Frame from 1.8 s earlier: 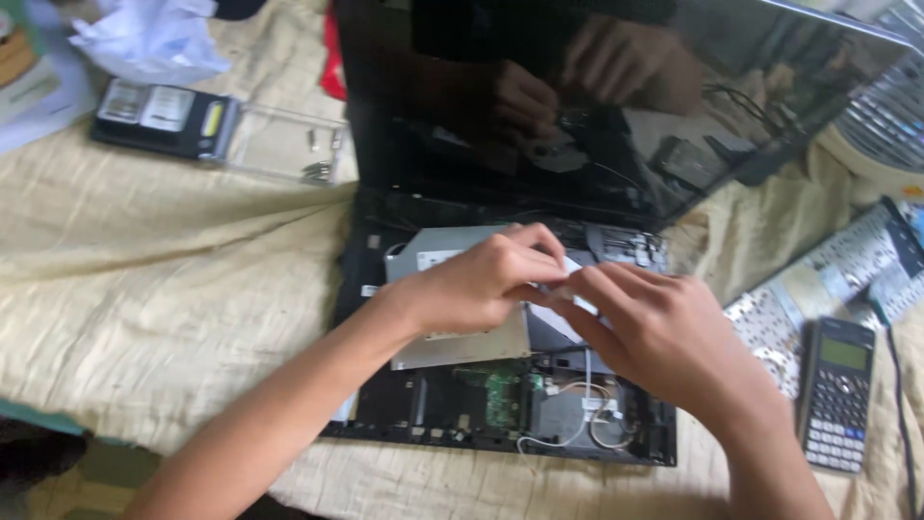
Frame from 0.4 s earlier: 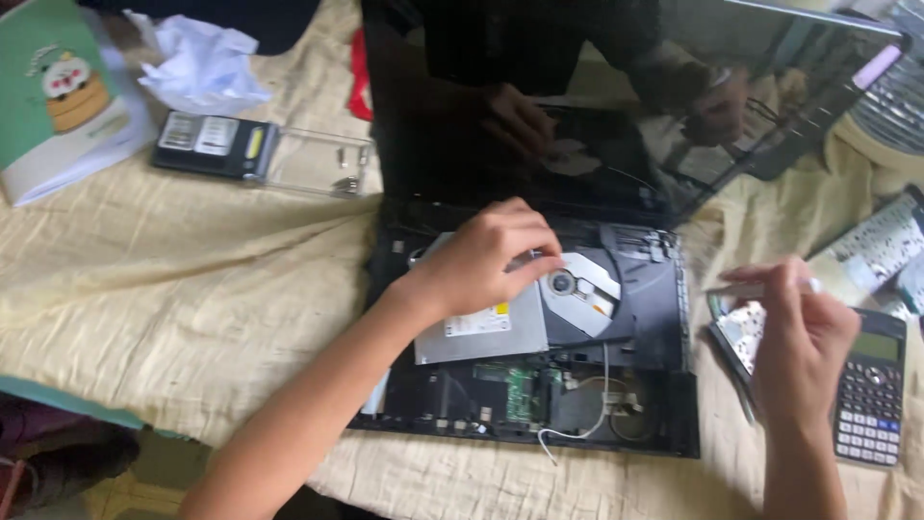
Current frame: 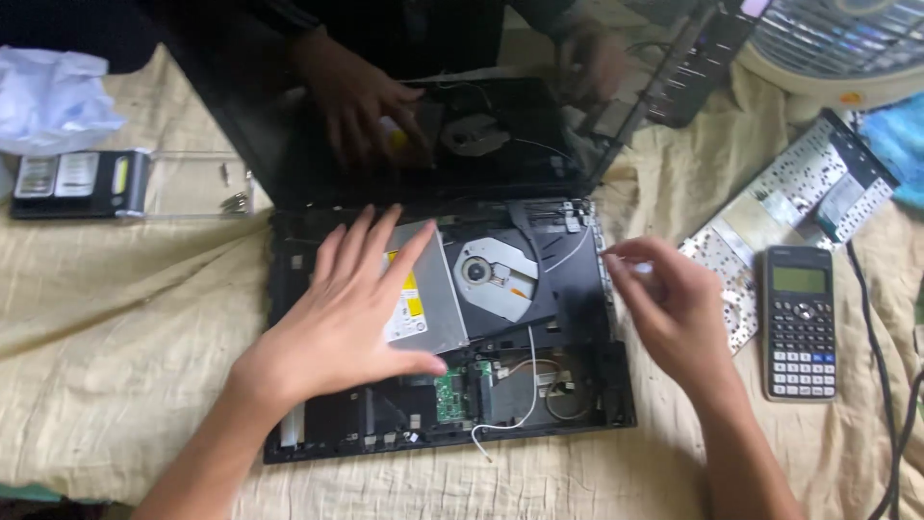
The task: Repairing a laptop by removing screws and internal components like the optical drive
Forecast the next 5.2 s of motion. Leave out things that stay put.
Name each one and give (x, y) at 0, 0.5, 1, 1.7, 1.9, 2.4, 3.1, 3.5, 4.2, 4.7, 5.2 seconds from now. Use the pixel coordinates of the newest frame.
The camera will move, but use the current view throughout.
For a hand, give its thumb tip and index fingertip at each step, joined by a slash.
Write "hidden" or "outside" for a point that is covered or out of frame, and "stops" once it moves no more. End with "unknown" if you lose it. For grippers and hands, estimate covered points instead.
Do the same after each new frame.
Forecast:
silver optical drive with extended tray: (440, 289) (437, 294) (465, 307) (467, 278) (464, 264) (459, 281) stops
slim silver precision screwdriver: (638, 269) (615, 301) (667, 341) (698, 312) (667, 297) (644, 297) (707, 290) (663, 247) (570, 206) (558, 206) (549, 216)
left hand: (448, 375)/(428, 224) (396, 384)/(430, 247) (414, 380)/(484, 246) (198, 171)/(381, 212) (351, 236)/(355, 223) (362, 254)/(367, 252) (358, 259)/(332, 229) (495, 255)/(493, 246) (525, 224)/(536, 217) (523, 229)/(534, 226) (535, 244)/(545, 225)
right hand: (606, 267)/(605, 269) (580, 283)/(572, 256) (609, 317)/(604, 289) (639, 284)/(652, 321) (612, 276)/(621, 306) (598, 293)/(591, 278) (736, 239)/(672, 270) (682, 204)/(644, 247) (554, 209)/(564, 214) (546, 205)/(561, 211) (539, 224)/(555, 218)

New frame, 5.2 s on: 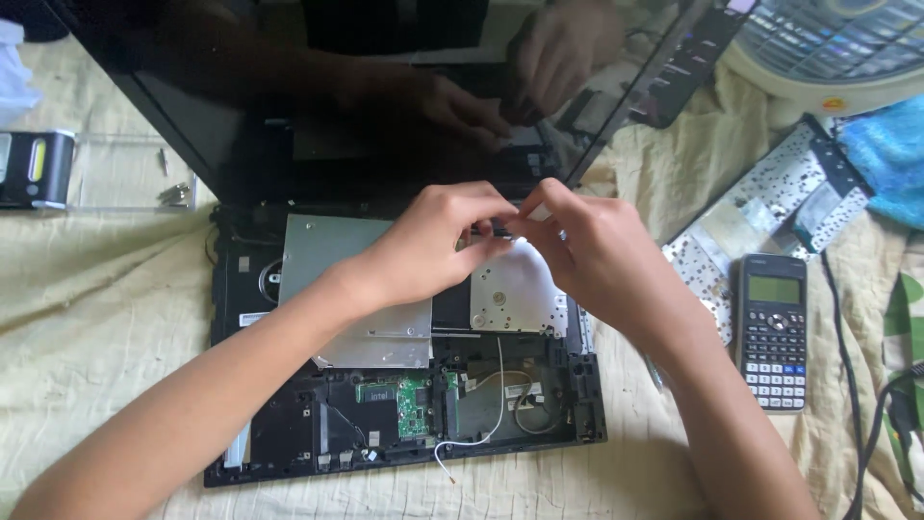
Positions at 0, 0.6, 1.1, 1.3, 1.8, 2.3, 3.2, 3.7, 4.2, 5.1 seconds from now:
left hand: (510, 250)/(521, 229) (529, 236)/(513, 238) (535, 241)/(534, 239) (537, 241)/(537, 224) (534, 231)/(527, 224) (542, 235)/(538, 221) (539, 239)/(539, 224) (538, 234)/(535, 223) (513, 244)/(510, 232) (517, 238)/(509, 232)
right hand: (515, 229)/(532, 223) (536, 207)/(566, 231) (539, 211)/(566, 231) (577, 233)/(552, 230) (529, 203)/(560, 232) (544, 197)/(562, 222) (532, 204)/(568, 223) (534, 204)/(566, 216) (611, 229)/(550, 239) (540, 207)/(589, 228)

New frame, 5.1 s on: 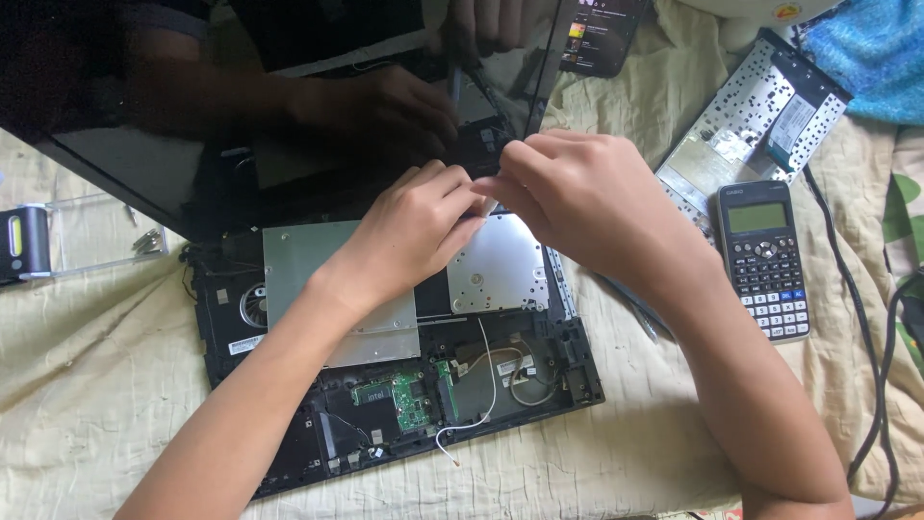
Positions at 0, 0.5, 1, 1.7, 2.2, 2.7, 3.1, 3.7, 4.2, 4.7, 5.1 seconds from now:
slim silver precision screwdriver: (489, 198) (495, 204) (683, 148) (676, 170) (463, 304) (454, 302) (453, 302) (449, 306) (449, 305) (453, 298) (442, 306)
left hand: (478, 219)/(468, 214) (484, 225)/(472, 216) (524, 226)/(527, 232) (538, 207)/(541, 199) (435, 299)/(446, 288) (437, 316)/(449, 307) (437, 315)/(446, 306) (434, 316)/(447, 306) (435, 314)/(446, 305) (430, 314)/(438, 305) (433, 307)/(448, 298)
right hand: (479, 185)/(533, 194) (559, 193)/(497, 213) (702, 98)/(708, 108) (677, 173)/(681, 165) (465, 293)/(483, 302) (456, 289)/(463, 291) (455, 289)/(468, 290) (456, 296)/(469, 294) (450, 293)/(473, 289) (430, 300)/(494, 316) (459, 305)/(464, 313)

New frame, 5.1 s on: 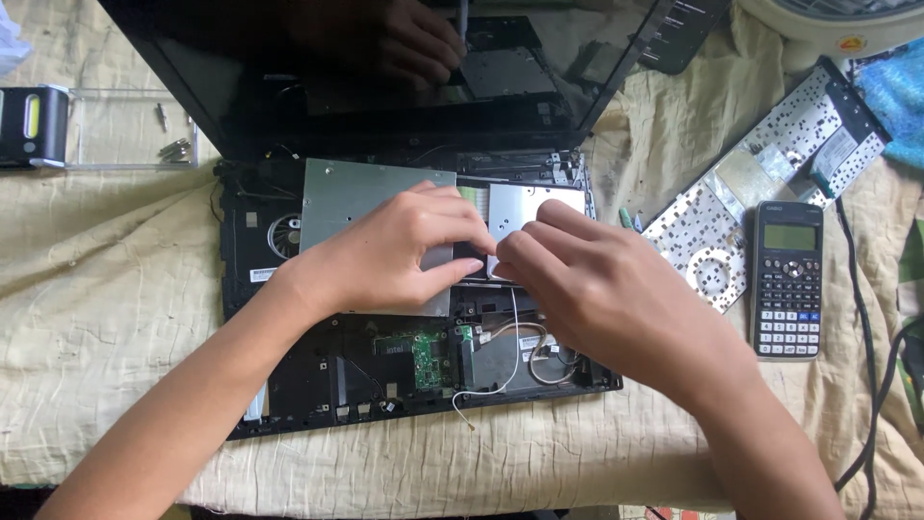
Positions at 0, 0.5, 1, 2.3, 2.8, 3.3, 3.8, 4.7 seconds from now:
slim silver precision screwdriver: (498, 264) (519, 251) (509, 260) (504, 258) (512, 259) (517, 258) (510, 253) (511, 253)
left hand: (477, 268)/(494, 262) (524, 280)/(504, 272) (527, 278)/(494, 264) (531, 280)/(526, 259) (532, 279)/(499, 266) (530, 278)/(516, 274) (510, 271)/(523, 270) (525, 284)/(521, 265)
right hand: (515, 267)/(522, 275) (514, 249)/(560, 253) (551, 263)/(522, 261) (518, 277)/(502, 233) (500, 272)/(548, 287) (500, 259)/(546, 268) (538, 275)/(489, 244) (515, 267)/(510, 237)

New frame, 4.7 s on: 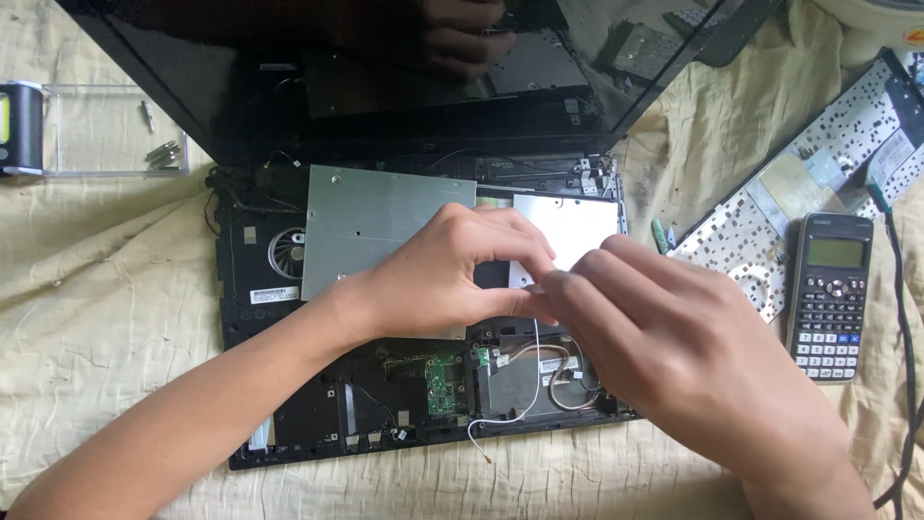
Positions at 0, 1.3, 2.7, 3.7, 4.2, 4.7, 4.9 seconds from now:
left hand: (554, 319)/(549, 297) (553, 315)/(554, 293) (555, 313)/(550, 312) (518, 271)/(516, 282) (521, 284)/(541, 287) (551, 318)/(560, 280) (548, 303)/(560, 280)
right hand: (546, 309)/(542, 277) (576, 293)/(548, 289) (523, 329)/(541, 273) (556, 275)/(548, 262) (589, 315)/(564, 291) (576, 295)/(556, 268) (578, 284)/(587, 292)

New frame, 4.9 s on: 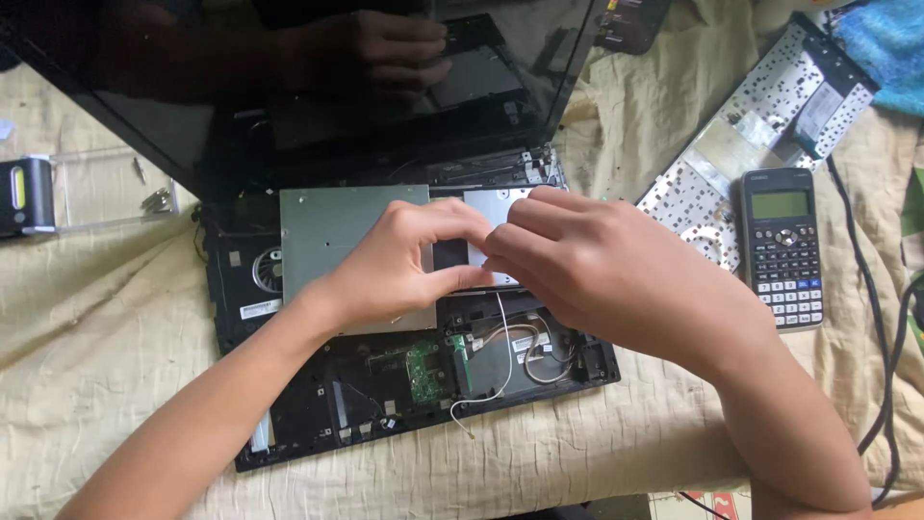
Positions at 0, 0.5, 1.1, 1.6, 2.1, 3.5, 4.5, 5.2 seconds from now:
slim silver precision screwdriver: (491, 263) (479, 260) (471, 256) (481, 259) (478, 265) (482, 263) (527, 252) (508, 253)
left hand: (496, 282)/(503, 260) (497, 282)/(503, 260) (494, 276)/(500, 262) (489, 282)/(489, 274) (492, 280)/(482, 263) (498, 287)/(492, 255) (492, 263)/(491, 226) (489, 269)/(483, 230)
right hand: (510, 259)/(516, 263) (517, 260)/(497, 255) (506, 268)/(494, 268) (517, 282)/(477, 279) (468, 286)/(469, 254) (496, 278)/(487, 270) (542, 252)/(547, 244) (525, 250)/(533, 247)

